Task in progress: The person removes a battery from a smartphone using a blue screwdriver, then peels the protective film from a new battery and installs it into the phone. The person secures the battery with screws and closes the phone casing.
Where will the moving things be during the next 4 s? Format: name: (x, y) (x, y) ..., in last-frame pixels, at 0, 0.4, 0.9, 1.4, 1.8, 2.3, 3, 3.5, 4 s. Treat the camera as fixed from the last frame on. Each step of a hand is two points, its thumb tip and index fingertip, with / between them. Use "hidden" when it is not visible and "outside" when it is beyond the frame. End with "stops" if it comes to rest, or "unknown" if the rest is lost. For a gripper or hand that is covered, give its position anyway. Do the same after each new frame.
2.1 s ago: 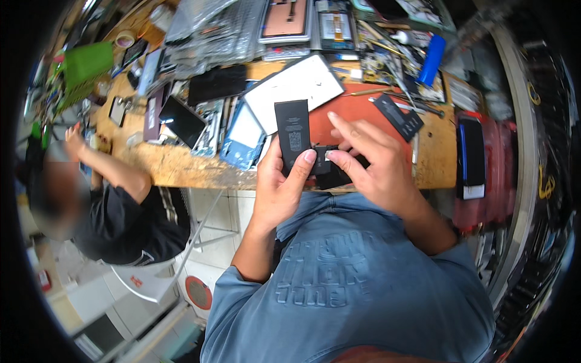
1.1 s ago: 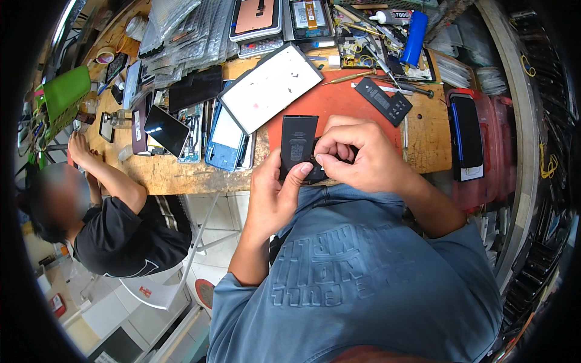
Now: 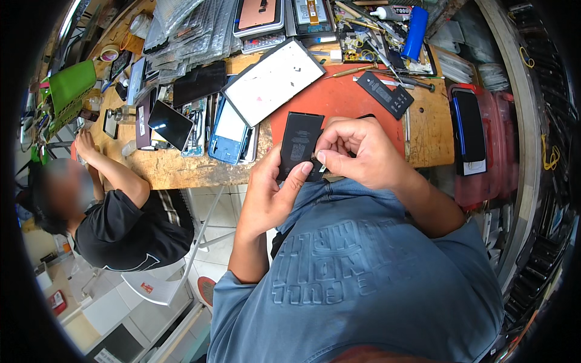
black L-shaped phone battery: (300, 152) (303, 156) (296, 152) (300, 153) (306, 153) (305, 148) (301, 148) (275, 134) (274, 143)
left hand: (309, 166)/(307, 151) (311, 172)/(311, 153) (308, 163)/(307, 147) (306, 166)/(306, 152) (315, 161)/(314, 144) (314, 160)/(314, 146) (310, 155)/(309, 138) (291, 142)/(277, 125) (301, 149)/(277, 133)
right hand: (319, 160)/(319, 158) (318, 165)/(322, 161) (316, 162)/(315, 158) (319, 165)/(320, 162) (325, 164)/(324, 158) (324, 158)/(326, 153) (321, 153)/(320, 150) (312, 145)/(314, 146) (309, 147)/(312, 151)

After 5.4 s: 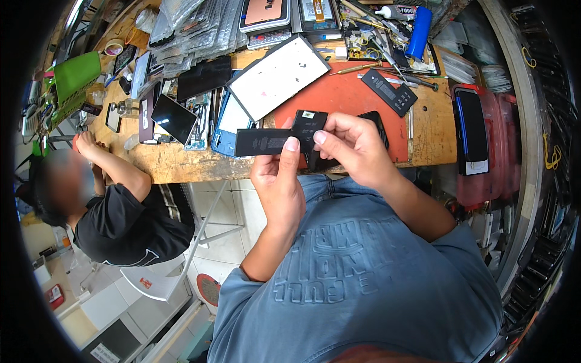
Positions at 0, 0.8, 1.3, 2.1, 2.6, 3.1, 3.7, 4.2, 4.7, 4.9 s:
black L-shaped phone battery: (285, 140) (254, 181) (301, 175) (310, 176) (309, 178) (300, 167) (268, 153) (275, 161) (275, 166) (273, 169)
left hand: (291, 141)/(289, 124) (229, 206)/(215, 181) (269, 179)/(265, 156) (301, 173)/(302, 161) (303, 174)/(300, 166) (215, 163)/(232, 159) (284, 157)/(276, 146) (293, 162)/(291, 152) (296, 166)/(289, 154) (283, 166)/(282, 157)
right hand: (314, 137)/(317, 143) (382, 160)/(361, 123) (316, 163)/(306, 154) (317, 163)/(318, 161) (314, 166)/(317, 164) (314, 150)/(311, 152) (317, 153)/(316, 152) (310, 154)/(310, 154) (311, 156)/(311, 156) (309, 162)/(310, 163)

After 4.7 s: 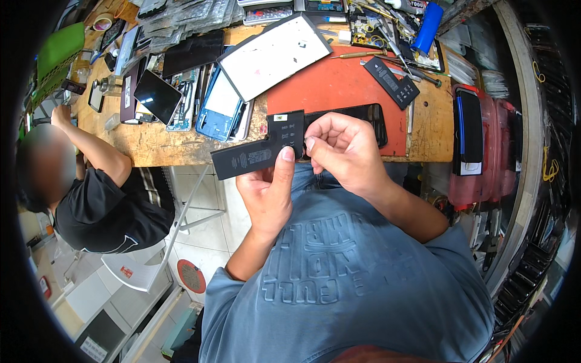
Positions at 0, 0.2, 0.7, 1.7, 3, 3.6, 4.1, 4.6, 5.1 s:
black L-shaped phone battery: (265, 152) (263, 155) (199, 166) (333, 163) (338, 144) (335, 142) (338, 142) (334, 143) (343, 142)
left hand: (288, 153)/(281, 140) (273, 152)/(273, 142) (191, 166)/(179, 150) (316, 169)/(306, 144) (325, 164)/(307, 134) (325, 161)/(304, 137) (342, 174)/(329, 143) (346, 167)/(356, 155) (363, 169)/(370, 160)
right hand: (305, 143)/(306, 143) (302, 150)/(303, 151) (374, 150)/(366, 112) (378, 115)/(371, 100) (373, 114)/(367, 104) (371, 112)/(368, 104) (371, 111)/(368, 104) (372, 112)/(369, 105) (380, 108)/(375, 100)

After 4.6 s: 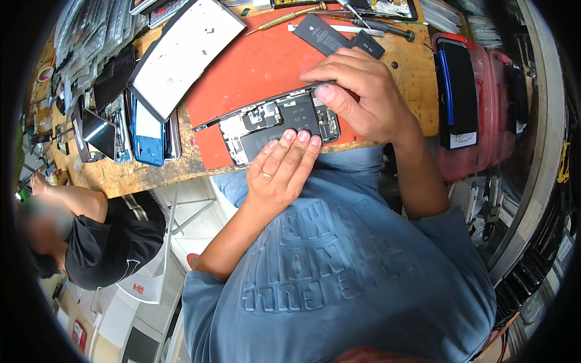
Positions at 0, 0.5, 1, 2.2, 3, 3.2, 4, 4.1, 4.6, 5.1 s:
left hand: (305, 155)/(313, 140) (326, 154)/(331, 145) (291, 151)/(292, 131) (273, 126)/(272, 116) (272, 131)/(273, 118) (274, 132)/(274, 118) (273, 133)/(271, 122) (273, 133)/(271, 122) (271, 130)/(269, 122) (270, 129)/(269, 121)
right hand: (315, 93)/(313, 82) (327, 85)/(321, 74) (325, 88)/(320, 73) (312, 96)/(312, 78) (312, 96)/(311, 78) (314, 96)/(311, 77) (313, 95)/(310, 78) (313, 95)/(310, 78) (308, 96)/(315, 81) (313, 94)/(310, 76)

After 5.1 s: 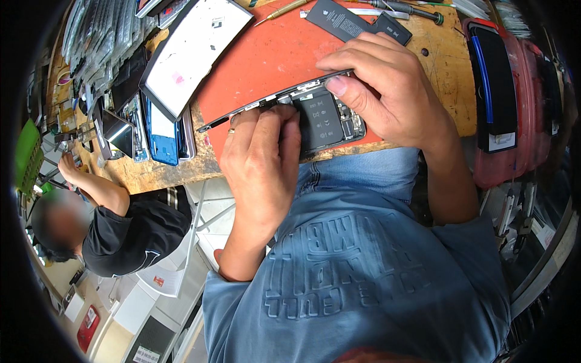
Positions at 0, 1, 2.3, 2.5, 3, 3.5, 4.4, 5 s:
left hand: (289, 126)/(287, 117) (291, 142)/(294, 118) (291, 144)/(290, 122) (292, 143)/(294, 117) (290, 145)/(294, 119) (290, 149)/(292, 128) (304, 143)/(299, 124) (309, 147)/(308, 141)

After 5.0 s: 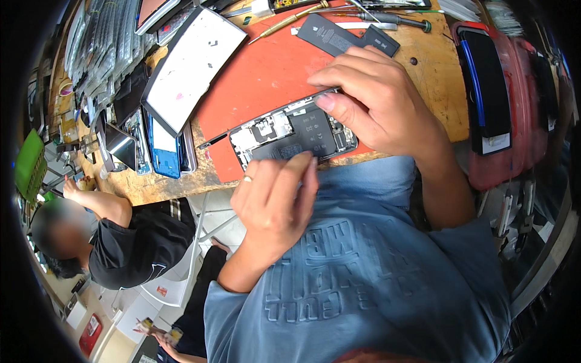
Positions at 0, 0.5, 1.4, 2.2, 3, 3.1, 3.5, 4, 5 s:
black smartphone: (292, 133) (292, 134) (293, 133) (293, 135) (292, 134) (292, 134) (291, 133) (295, 130) (305, 127)
left hand: (305, 159)/(304, 153) (279, 185)/(285, 135) (264, 188)/(285, 131) (292, 162)/(291, 129) (287, 158)/(292, 134) (286, 156)/(292, 134) (290, 163)/(289, 133) (300, 150)/(293, 135) (285, 127)/(290, 120)
right hand: (323, 100)/(321, 83) (326, 99)/(322, 80) (318, 102)/(324, 83) (322, 102)/(326, 80) (326, 103)/(324, 81) (324, 103)/(324, 82) (329, 98)/(323, 78) (327, 99)/(322, 81) (357, 132)/(354, 119)

